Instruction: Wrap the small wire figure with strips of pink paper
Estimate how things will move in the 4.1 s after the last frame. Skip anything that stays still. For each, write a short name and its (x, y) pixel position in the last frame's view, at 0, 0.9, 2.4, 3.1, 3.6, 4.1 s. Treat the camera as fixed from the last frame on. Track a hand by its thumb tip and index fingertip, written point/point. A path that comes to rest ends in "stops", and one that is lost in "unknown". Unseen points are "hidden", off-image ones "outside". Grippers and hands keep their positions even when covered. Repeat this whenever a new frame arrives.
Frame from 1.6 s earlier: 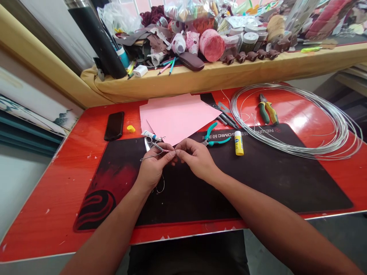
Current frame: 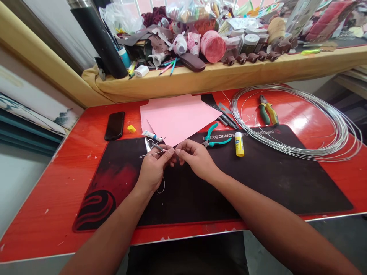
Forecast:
small wire figure partly wrapped in pink: (161, 150) (160, 147) (155, 139) (159, 140) (163, 142) (165, 141)
left hand: (175, 148)/(172, 150) (173, 148)/(169, 147) (160, 141)/(163, 138) (160, 141)/(165, 137) (166, 143)/(169, 140) (169, 144)/(173, 141)
right hand: (175, 151)/(177, 154) (174, 150)/(175, 151) (178, 142)/(177, 145) (174, 148)/(179, 153) (172, 150)/(173, 150) (176, 149)/(178, 156)

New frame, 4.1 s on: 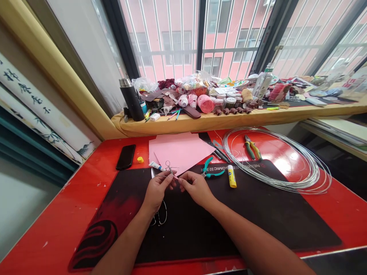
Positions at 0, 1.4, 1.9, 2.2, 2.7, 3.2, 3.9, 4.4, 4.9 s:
left hand: (174, 174)/(176, 172) (176, 176)/(174, 173) (174, 175)/(172, 171) (174, 176)/(172, 172) (175, 176)/(173, 172) (175, 176)/(173, 172) (175, 177)/(175, 171) (170, 173)/(169, 169) (170, 173)/(169, 169)
right hand: (179, 179)/(180, 185) (177, 177)/(178, 185) (178, 176)/(178, 184) (177, 178)/(180, 185) (177, 180)/(178, 181) (179, 180)/(178, 183) (179, 180)/(178, 183) (182, 172)/(180, 175) (180, 173)/(181, 180)

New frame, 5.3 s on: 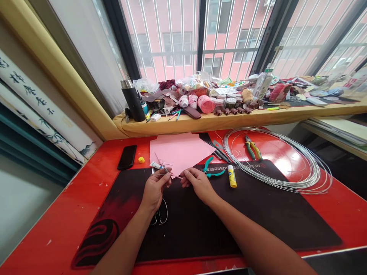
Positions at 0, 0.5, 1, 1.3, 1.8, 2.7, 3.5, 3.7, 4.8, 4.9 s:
left hand: (172, 173)/(171, 169) (173, 174)/(173, 169) (175, 176)/(174, 169) (172, 173)/(172, 167) (169, 172)/(169, 166) (175, 176)/(176, 169) (174, 174)/(175, 168) (168, 170)/(172, 167) (166, 168)/(166, 165) (165, 168)/(168, 165)
right hand: (183, 170)/(181, 176) (182, 171)/(180, 177) (181, 171)/(180, 178) (181, 171)/(180, 177) (180, 174)/(180, 179) (178, 176)/(179, 180) (177, 178)/(180, 182) (177, 177)/(181, 181) (180, 180)/(181, 184) (180, 181)/(181, 185)

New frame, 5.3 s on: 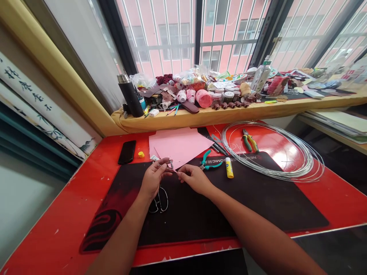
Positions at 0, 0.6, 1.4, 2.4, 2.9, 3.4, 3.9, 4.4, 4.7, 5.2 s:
small wire figure partly wrapped in pink: (172, 168) (172, 169) (173, 169) (175, 168) (172, 171) (171, 180) (151, 191) stops
left hand: (168, 164)/(169, 159) (168, 164)/(169, 160) (170, 165)/(172, 161) (170, 166)/(171, 162) (167, 167)/(167, 163) (169, 173)/(171, 169) (164, 172)/(169, 170) (154, 164)/(159, 161) (155, 165)/(160, 162) (152, 155)/(161, 161)
right hand: (178, 173)/(179, 177) (177, 172)/(178, 175) (176, 173)/(178, 177) (177, 173)/(178, 177) (181, 167)/(180, 172) (183, 165)/(182, 171) (182, 166)/(177, 162) (178, 164)/(176, 164) (184, 155)/(180, 155) (182, 153)/(177, 154)

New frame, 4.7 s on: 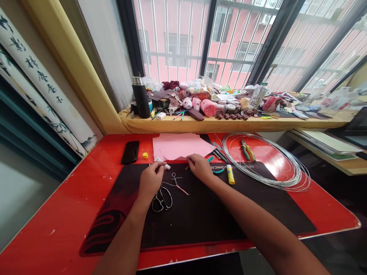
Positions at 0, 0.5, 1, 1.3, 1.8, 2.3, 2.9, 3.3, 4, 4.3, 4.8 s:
pink paper sheet: (183, 148) (181, 149) (174, 166) (167, 158) (165, 156) (171, 159) (172, 160) (173, 160) (172, 167) (165, 171) (148, 145)
left hand: (163, 166)/(167, 164) (162, 157)/(168, 163) (161, 167)/(162, 163) (151, 162)/(150, 158) (149, 162)/(147, 157) (151, 161)/(150, 158) (150, 159)/(150, 158) (146, 155)/(148, 159) (145, 159)/(143, 159) unknown
right hand: (189, 159)/(185, 159) (190, 157)/(186, 157) (176, 187)/(171, 189) (189, 177)/(185, 178) (197, 170)/(193, 171) (204, 161)/(200, 166) (201, 165)/(202, 172) (203, 165)/(204, 172) (202, 167)/(204, 174) (199, 169)/(202, 178) (197, 161)/(197, 166)

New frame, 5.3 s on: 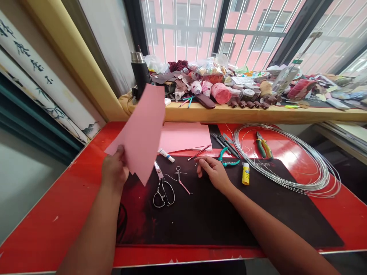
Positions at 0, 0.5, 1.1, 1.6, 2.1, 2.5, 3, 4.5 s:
pink paper sheet: (143, 135) (186, 145) (176, 139) (174, 139) stops
left hand: (122, 144)/(121, 144) (162, 152)/(161, 148) (151, 151)/(148, 148) (149, 151)/(147, 148) (149, 152)/(146, 149) (148, 152)/(146, 149) (147, 153)/(146, 150) (148, 154)/(147, 152)
right hand: (199, 159)/(194, 162) (196, 157)/(192, 157) (182, 155)/(187, 163) (182, 157)/(188, 164) (182, 157)/(187, 164) (182, 157)/(187, 164) (182, 157)/(186, 163) (182, 157)/(185, 163)

